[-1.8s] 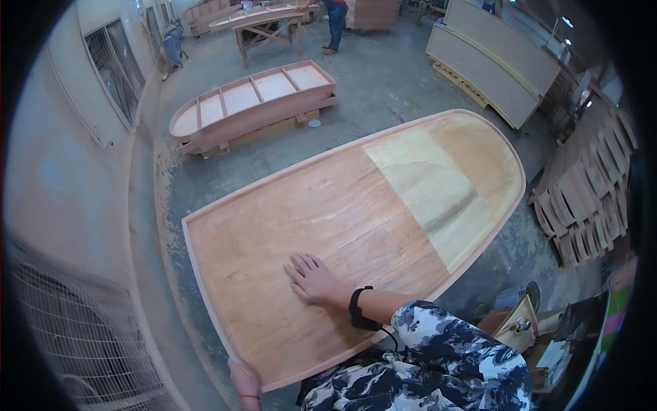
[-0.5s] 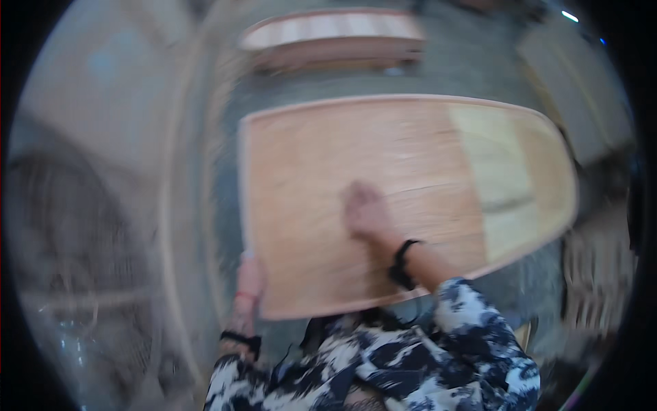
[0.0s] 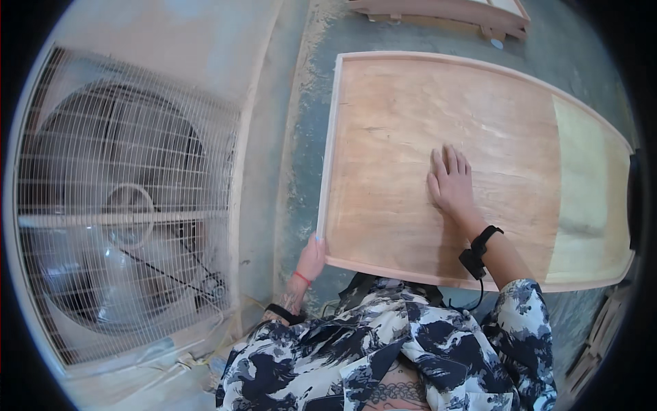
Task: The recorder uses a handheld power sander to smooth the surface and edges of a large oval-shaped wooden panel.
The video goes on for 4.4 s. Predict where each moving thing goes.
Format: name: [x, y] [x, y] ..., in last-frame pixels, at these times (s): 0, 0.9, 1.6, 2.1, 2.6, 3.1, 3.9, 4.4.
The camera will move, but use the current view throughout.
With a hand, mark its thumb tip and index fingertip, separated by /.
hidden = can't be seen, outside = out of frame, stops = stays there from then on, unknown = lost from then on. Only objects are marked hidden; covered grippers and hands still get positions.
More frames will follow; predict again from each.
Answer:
small light-blue piece of sandpaper: [319, 237] [339, 102] [330, 240] [229, 122] [227, 142] [339, 222] [255, 140] [273, 139]
left hand: [321, 238]/[319, 232] [346, 112]/[342, 115] [332, 243]/[332, 238] [236, 123]/[240, 132] [233, 135]/[238, 147] [342, 225]/[337, 220] [263, 143]/[266, 152] [279, 138]/[282, 135]
right hand: [433, 174]/[438, 151] [440, 187]/[444, 163] [443, 160]/[445, 137] [389, 183]/[383, 154] [377, 181]/[367, 156] [440, 159]/[440, 134] [389, 215]/[385, 187] [389, 231]/[386, 204]

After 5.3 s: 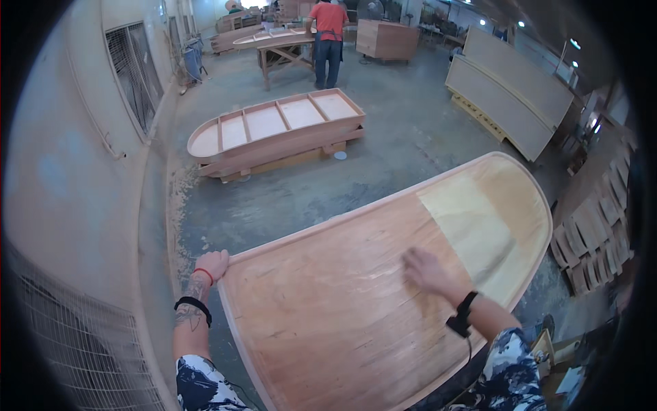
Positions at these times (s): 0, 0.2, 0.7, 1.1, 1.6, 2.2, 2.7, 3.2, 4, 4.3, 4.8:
small light-blue piece of sandpaper: hidden hidden [305, 233] [387, 204] hidden hidden [359, 214] [234, 262] [321, 227] [403, 191] [426, 182]
left hand: [229, 254]/[225, 258] [223, 255]/[220, 266] [335, 220]/[328, 226] [387, 207]/[380, 201] [249, 252]/[247, 258] [312, 232]/[307, 235] [357, 219]/[352, 216] [233, 265]/[233, 257] [323, 228]/[317, 224] [404, 194]/[397, 198] [423, 189]/[418, 190]
right hand: [406, 280]/[404, 265] [427, 245]/[430, 228] [417, 244]/[416, 223] [419, 245]/[418, 224] [432, 240]/[430, 219] [426, 240]/[425, 219] [428, 239]/[426, 219] [432, 239]/[430, 218] [424, 240]/[422, 219] [415, 246]/[415, 222] [442, 231]/[431, 220]

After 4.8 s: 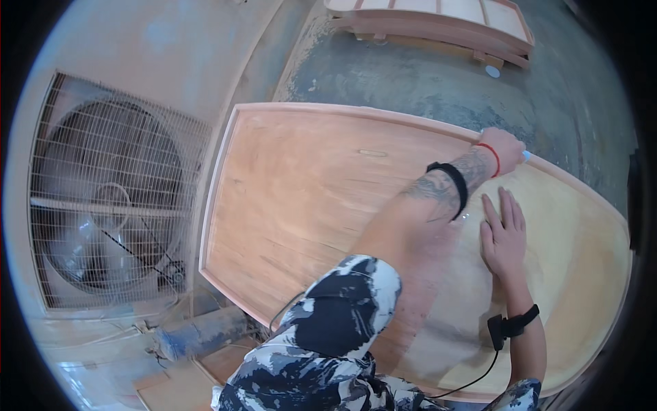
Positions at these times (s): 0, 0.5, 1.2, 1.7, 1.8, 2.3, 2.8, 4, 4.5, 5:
small light-blue piece of sandpaper: [526, 155] [334, 111] [396, 104] [542, 105] [535, 116] [380, 90] hidden [621, 172] [541, 153] [478, 126]
left hand: [515, 158]/[511, 155] [326, 112]/[331, 106] [395, 106]/[400, 100] [546, 103]/[542, 100] [537, 115]/[533, 109] [380, 92]/[375, 83] [274, 90]/[276, 86] [621, 173]/[613, 167] [543, 153]/[536, 148] [481, 128]/[475, 124]
right hand: [488, 227]/[488, 201] [507, 233]/[507, 207] [478, 220]/[482, 191] [490, 172]/[498, 160] [502, 208]/[509, 192] [539, 233]/[543, 213] [546, 231]/[553, 213] unknown

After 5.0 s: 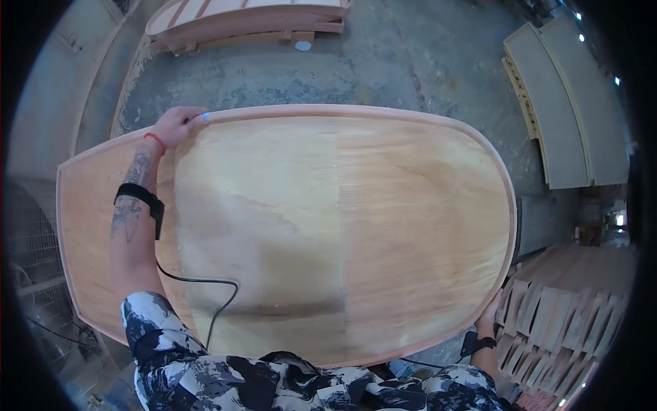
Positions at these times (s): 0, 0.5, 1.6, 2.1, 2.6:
small light-blue piece of sandpaper: [205, 117] [353, 101] [324, 106] [351, 97] [467, 137]
left hand: [204, 119]/[206, 115] [356, 108]/[347, 102] [332, 112]/[324, 103] [359, 101]/[336, 108] [487, 177]/[475, 170]
right hand: [501, 289]/[488, 281] [464, 305]/[451, 292] unknown

